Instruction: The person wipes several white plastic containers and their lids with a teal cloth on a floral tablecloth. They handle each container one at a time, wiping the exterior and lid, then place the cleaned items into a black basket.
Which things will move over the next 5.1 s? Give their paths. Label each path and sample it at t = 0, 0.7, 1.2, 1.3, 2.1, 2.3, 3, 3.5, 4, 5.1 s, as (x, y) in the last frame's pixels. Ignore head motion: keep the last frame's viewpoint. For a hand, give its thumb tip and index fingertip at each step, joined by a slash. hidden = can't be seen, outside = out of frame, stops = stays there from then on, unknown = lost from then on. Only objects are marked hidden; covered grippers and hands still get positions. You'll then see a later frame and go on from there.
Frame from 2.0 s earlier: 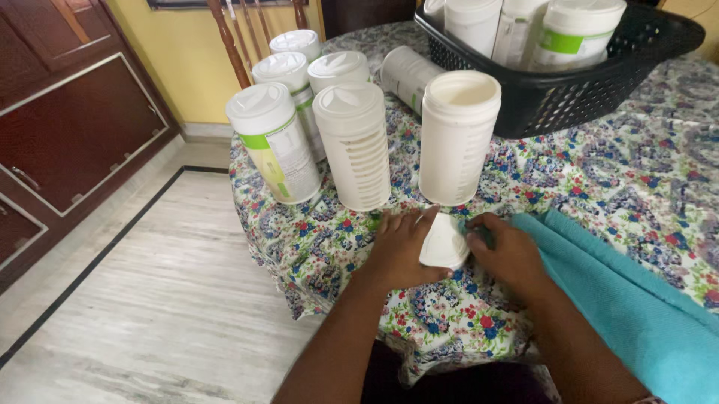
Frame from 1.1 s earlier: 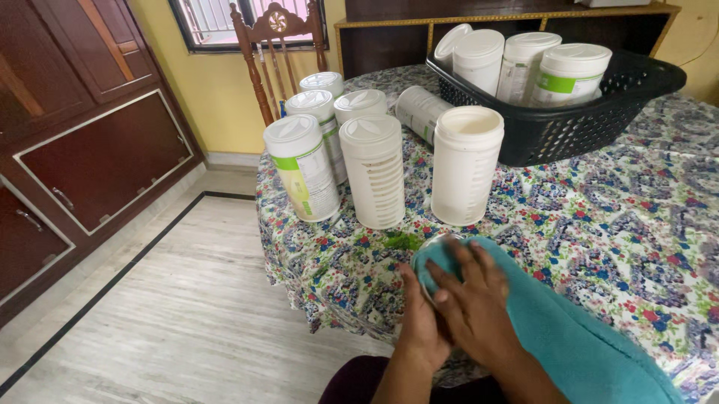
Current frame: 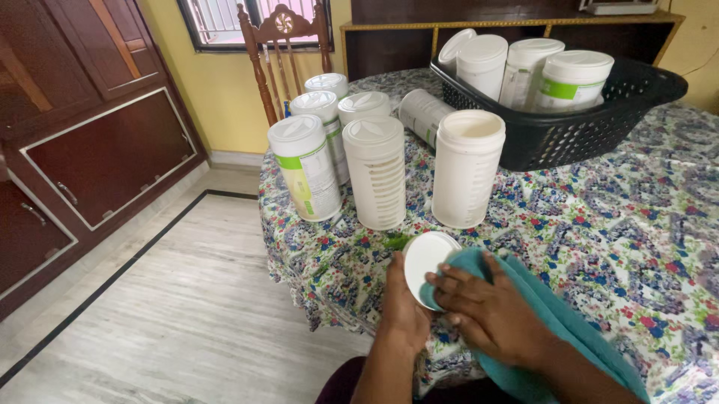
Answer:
teal cloth: (562, 323) (507, 334) (565, 307) (541, 329) (608, 299) (611, 294) (587, 277) (485, 359) (512, 340) (509, 349)
white plastic lid: (430, 267) (470, 253) (417, 245) (405, 247) (422, 248) stops
plain white plastic container: (466, 171) (466, 171) (466, 171) (466, 171) (466, 171) (474, 167) (425, 222) (436, 243) (460, 247) (452, 250)
left hand: (389, 255)/(427, 245) (443, 240)/(465, 230) (384, 238)/(399, 224) (378, 249)/(381, 241) (478, 224)/(425, 188) (495, 199)/(432, 162) (370, 216)/(418, 202) (388, 238)/(424, 218) (430, 236)/(417, 244) (419, 242)/(412, 238)
right hand: (450, 319)/(431, 299) (492, 252)/(480, 234) (482, 282)/(465, 257) (506, 265)/(483, 247) (523, 248)/(530, 229) (524, 253)/(534, 231) (622, 246)/(634, 239) (503, 305)/(510, 293) (541, 284)/(545, 279) (529, 311)/(532, 303)

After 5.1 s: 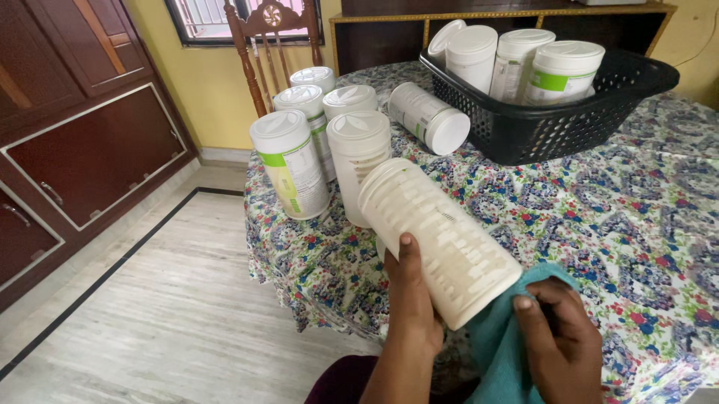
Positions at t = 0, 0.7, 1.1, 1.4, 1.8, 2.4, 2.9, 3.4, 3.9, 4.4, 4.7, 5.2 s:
teal cloth: (500, 342) (594, 381) (520, 360) (557, 383) (550, 372) (601, 373) (563, 375) (551, 372) (529, 377) (525, 363) (528, 361) (535, 387)
plain white plastic container: (439, 242) (518, 280) (480, 259) (533, 257) (518, 250) (564, 278) (589, 248) (532, 268) (503, 258) (488, 244) (485, 247) (495, 265)
left hand: (404, 234)/(400, 229) (451, 262)/(484, 242) (505, 266)/(443, 224) (499, 267)/(492, 233) (502, 263)/(485, 236) (536, 307)/(501, 242) (561, 308)/(484, 229) (499, 284)/(487, 257) (440, 257)/(458, 247) (456, 269)/(449, 229) (436, 261)/(442, 223) (454, 275)/(455, 232)
right hand: (521, 303)/(524, 294) (566, 292)/(540, 289) (525, 287)/(536, 255) (593, 269)/(552, 270) (596, 276)/(567, 253) (633, 281)/(600, 246) (651, 302)/(608, 262) (595, 301)/(572, 258) (564, 281)/(550, 257) (568, 283)/(564, 250) (578, 285)/(552, 248) (562, 281)/(551, 253)

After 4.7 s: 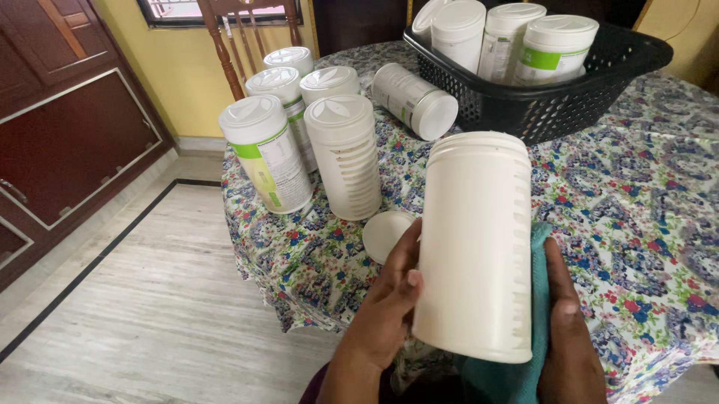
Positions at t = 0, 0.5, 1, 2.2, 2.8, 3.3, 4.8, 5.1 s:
teal cloth: (522, 373) (530, 398) (498, 296) (571, 325) (557, 336) (540, 373) (544, 379) (545, 377)
plain white plastic container: (475, 247) (486, 267) (465, 252) (500, 301) (486, 254) (474, 245) (475, 280) (476, 276)
left hand: (421, 270)/(428, 221) (441, 286)/(442, 231) (467, 272)/(423, 229) (427, 291)/(445, 246) (437, 339)/(369, 239) (347, 273)/(352, 205) (422, 324)/(366, 243) (440, 344)/(370, 246)
right hand: (578, 291)/(547, 246) (559, 285)/(545, 249) (524, 315)/(502, 271) (577, 234)/(567, 202) (617, 215)/(584, 239) (612, 222)/(579, 252) (601, 243)/(565, 250) (585, 233)/(562, 250)

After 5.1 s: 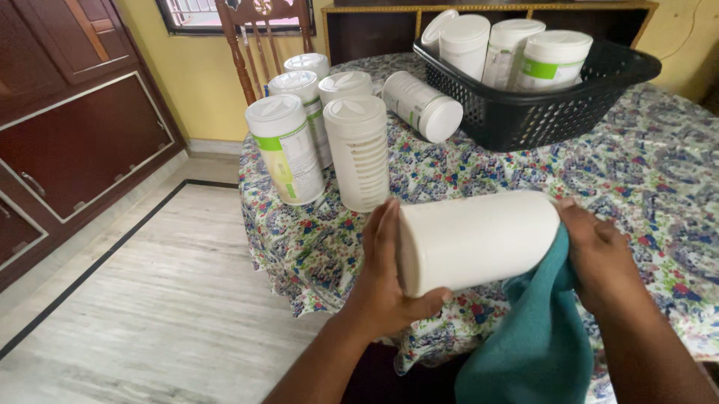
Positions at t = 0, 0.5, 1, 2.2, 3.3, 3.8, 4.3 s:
teal cloth: (537, 337) (516, 349) (515, 358) (526, 358) (543, 380) (544, 354) (608, 284)
plain white plastic container: (479, 241) (477, 241) (515, 252) (480, 275) (479, 262) (507, 232) (523, 142)
left hand: (448, 292)/(390, 207) (436, 282)/(378, 193) (441, 253)/(454, 221) (482, 266)/(442, 212) (455, 317)/(487, 208) (499, 275)/(522, 193) (512, 199)/(488, 104)
right hand: (575, 209)/(554, 226) (580, 201)/(552, 214) (587, 194)/(598, 187) (536, 237)/(535, 197) (514, 353)/(502, 308) (535, 309)/(532, 264) (681, 211)/(643, 166)

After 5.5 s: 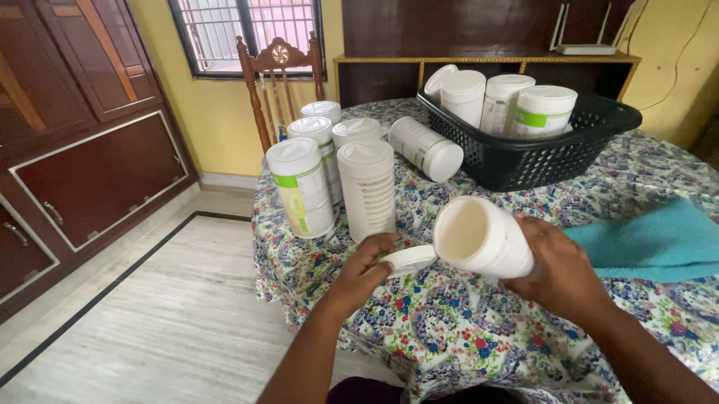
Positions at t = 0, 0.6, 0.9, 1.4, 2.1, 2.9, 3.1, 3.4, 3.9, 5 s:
white plastic lid: (408, 260) (426, 260) (426, 259) (434, 245) (448, 241) (444, 176) (427, 157) (421, 145) (413, 145) (413, 145)
plain white plastic container: (485, 239) (468, 273) (470, 277) (474, 279) (481, 271) (456, 216) (432, 198) (420, 184) (413, 179) (413, 179)
green-labelled white container: (543, 117) (543, 117) (543, 117) (543, 117) (543, 117) (543, 117) (543, 117) (543, 117) (543, 117) (541, 48)
white plastic lid: (547, 95) (547, 95) (547, 95) (547, 95) (547, 95) (547, 95) (547, 95) (547, 95) (547, 95) outside
left hand: (391, 271)/(399, 250) (415, 221)/(420, 212) (426, 222)/(422, 215) (459, 247)/(436, 207) (473, 270)/(449, 199) (447, 206)/(425, 161) (392, 203)/(381, 171) (363, 204)/(363, 179) (400, 197)/(403, 181) (449, 199)/(442, 163)
right hand: (503, 284)/(517, 213) (486, 325)/(481, 238) (481, 331)/(482, 238) (484, 336)/(486, 245) (487, 328)/(487, 234) (457, 248)/(471, 185) (426, 216)/(447, 168) (412, 199)/(435, 162) (456, 201)/(459, 188) (564, 35)/outside

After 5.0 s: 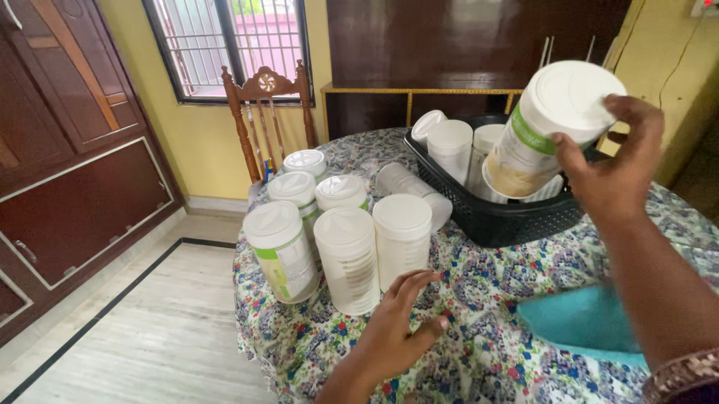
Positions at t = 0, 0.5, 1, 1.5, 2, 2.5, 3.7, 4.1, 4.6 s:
teal cloth: (579, 320) (579, 320) (579, 320) (579, 320) (579, 320) (579, 320) (579, 320) (641, 309) (601, 311)
green-labelled white container: (537, 144) (457, 328) (442, 346) (430, 335) (441, 343) (390, 322) (413, 312) stops
white plastic lid: (576, 97) (494, 308) (492, 337) (468, 316) (491, 336) (496, 329) (515, 334) (520, 340) (500, 338)
left hand: (443, 322)/(434, 274) (474, 383)/(419, 289) (461, 402)/(440, 309) (437, 370)/(419, 291) (452, 384)/(431, 296) (402, 351)/(334, 307) (506, 337)/(489, 307) (538, 373)/(489, 307) (525, 373)/(482, 304)
right hand: (563, 140)/(620, 107) (541, 336)/(528, 306) (487, 321)/(488, 298) (487, 349)/(496, 279) (485, 333)/(477, 292) (505, 343)/(522, 311) (553, 325)/(559, 306) (552, 337)/(554, 321) (508, 344)/(504, 320)

